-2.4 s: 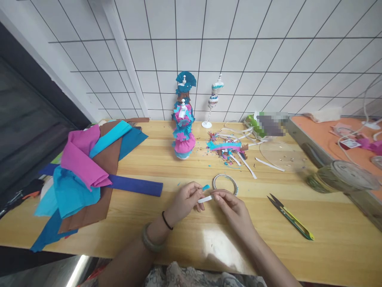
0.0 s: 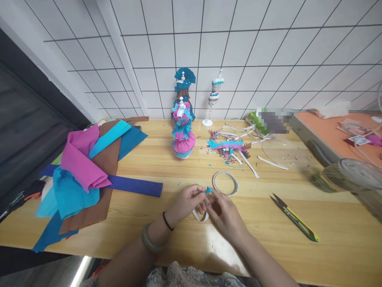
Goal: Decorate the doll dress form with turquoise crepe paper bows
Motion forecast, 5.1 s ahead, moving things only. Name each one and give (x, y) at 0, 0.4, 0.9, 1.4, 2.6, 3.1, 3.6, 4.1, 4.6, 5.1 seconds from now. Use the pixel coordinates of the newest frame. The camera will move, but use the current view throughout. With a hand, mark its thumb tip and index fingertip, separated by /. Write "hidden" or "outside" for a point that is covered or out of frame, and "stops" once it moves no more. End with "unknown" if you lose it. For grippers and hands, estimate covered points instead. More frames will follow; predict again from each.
small turquoise crepe paper bow: (208, 191) (207, 189) (213, 196) (208, 190) (207, 189) (206, 188) (203, 185) (202, 183) (205, 184) (211, 190)
white double-sided tape strip: (201, 218) (200, 220) (201, 219) (203, 211) (203, 215) (212, 227) (215, 208) (209, 200) (211, 195) hidden
left hand: (209, 194)/(206, 198) (206, 191)/(205, 195) (212, 200)/(212, 203) (208, 193)/(206, 196) (206, 192)/(205, 195) (204, 192)/(204, 193) (202, 189)/(203, 191) (201, 187)/(202, 191) (204, 188)/(204, 191) (208, 195)/(212, 198)
right hand: (209, 207)/(208, 189) (209, 206)/(210, 187) (208, 208)/(208, 187) (209, 205)/(210, 184) (213, 205)/(214, 186) (214, 208)/(211, 188) (209, 205)/(207, 196) (212, 204)/(207, 200) (213, 201)/(209, 200) (211, 199)/(207, 197)

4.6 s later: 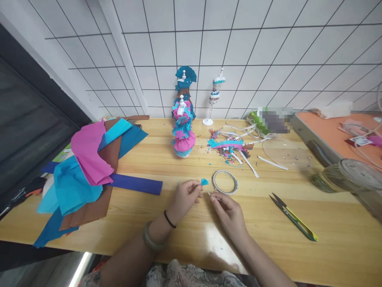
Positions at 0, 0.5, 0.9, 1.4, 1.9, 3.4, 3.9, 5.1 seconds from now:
small turquoise crepe paper bow: (204, 183) (210, 189) (212, 190) (211, 190) (212, 190) (211, 191) (211, 190) (208, 189)
white double-sided tape strip: (210, 194) hidden hidden hidden hidden (221, 199) hidden hidden
left hand: (203, 186)/(203, 189) (207, 193)/(211, 196) (208, 195)/(213, 198) (207, 194)/(210, 202) (208, 194)/(212, 199) (206, 194)/(211, 194) (208, 197)/(212, 195) (206, 197)/(206, 198)

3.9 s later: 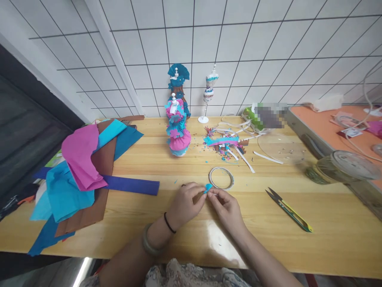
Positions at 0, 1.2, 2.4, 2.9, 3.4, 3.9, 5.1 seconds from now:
left hand: (205, 195)/(209, 193) (203, 195)/(203, 196) (203, 193)/(208, 197) (206, 194)/(211, 195) (205, 192)/(210, 198) (201, 187)/(206, 190) (202, 188)/(206, 195)
right hand: (209, 194)/(205, 191) (208, 195)/(202, 194) (209, 193)/(212, 180) (210, 191)/(213, 180) (209, 193)/(209, 181) (213, 192)/(209, 181) (206, 192)/(202, 186)

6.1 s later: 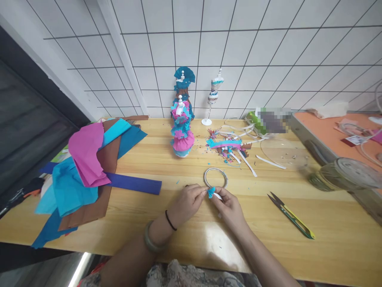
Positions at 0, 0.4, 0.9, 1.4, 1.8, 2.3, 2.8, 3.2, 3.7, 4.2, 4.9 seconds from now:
small turquoise crepe paper bow: (211, 192) (210, 190) (209, 188) (209, 188) (208, 187) (209, 188) (209, 187) (204, 185) (203, 182) (198, 180) (198, 178)
white double-sided tape strip: (218, 196) (218, 196) (215, 192) (208, 195) (213, 193) (214, 192) (214, 193) (206, 193) (208, 191) (203, 201) (202, 201)
yellow and black thread snips: (292, 216) (292, 216) (292, 216) (292, 216) (292, 216) (292, 216) (292, 216) (292, 216) (292, 216) (292, 216) (245, 203)
left hand: (206, 192)/(212, 193) (206, 193)/(210, 191) (206, 192)/(209, 189) (204, 192)/(207, 190) (204, 192)/(208, 191) (204, 193)/(208, 192) (205, 192)/(208, 194) (201, 189)/(205, 192) (201, 187)/(203, 190) (197, 184)/(198, 189) (195, 184)/(199, 183)
right hand: (211, 194)/(208, 194) (211, 193)/(210, 193) (211, 193)/(207, 190) (209, 192)/(208, 191) (210, 192)/(209, 185) (209, 192)/(210, 184) (209, 192)/(210, 184) (210, 192)/(208, 192) (211, 195)/(208, 192) (240, 200)/(236, 191) (244, 200)/(237, 195)

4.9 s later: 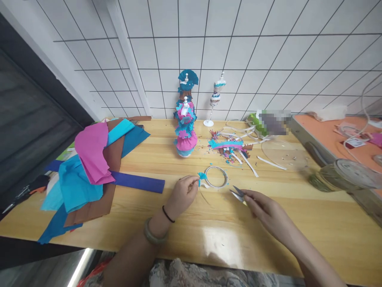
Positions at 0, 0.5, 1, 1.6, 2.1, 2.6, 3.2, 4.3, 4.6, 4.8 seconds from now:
small turquoise crepe paper bow: (201, 177) (199, 179) (203, 182) (204, 185) (206, 187) (205, 185) (201, 173) (198, 175) (200, 177) (201, 178)
white double-sided tape strip: (205, 199) (202, 195) (199, 202) (201, 203) (203, 204) (202, 206) (203, 203) (240, 195) (253, 196) (254, 197)
thin roll of tape: (216, 177) (216, 177) (216, 177) (216, 177) (216, 177) (216, 177) (216, 177) (268, 172) (282, 181) (282, 181)
yellow and black thread snips: (248, 201) (215, 189) (216, 187) (216, 187) (218, 188) (218, 190) hidden hidden hidden (299, 212)
left hand: (198, 183)/(202, 182) (199, 183)/(200, 182) (200, 187)/(202, 182) (201, 191)/(206, 186) (202, 193)/(206, 190) (201, 193)/(206, 186) (200, 191)/(201, 175) (201, 186)/(198, 177) (205, 186)/(201, 180) (202, 183)/(202, 184)
right hand: (246, 199)/(239, 194) (215, 191)/(210, 183) (212, 188)/(211, 183) (214, 189)/(211, 184) (215, 190)/(212, 186) (215, 193)/(208, 171) unknown

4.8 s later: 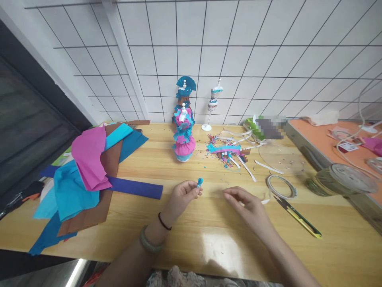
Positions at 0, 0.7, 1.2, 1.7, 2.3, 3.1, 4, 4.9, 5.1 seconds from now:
small turquoise crepe paper bow: (199, 183) (202, 189) (203, 192) (202, 193) (202, 192) (202, 188) (199, 189) (198, 186) (194, 183)
left hand: (201, 189)/(200, 189) (201, 194)/(204, 197) (201, 195)/(204, 200) (201, 195)/(204, 200) (201, 194)/(204, 201) (200, 195)/(203, 191) (197, 194)/(200, 193) (203, 193)/(203, 191) (199, 187)/(199, 191)
right hand: (226, 195)/(223, 195) (203, 193)/(201, 193) (203, 195)/(201, 206) (205, 196)/(203, 194) (204, 193)/(202, 193) (203, 191)/(204, 190) (206, 195)/(199, 188) (205, 192)/(204, 193) (200, 193)/(199, 192)

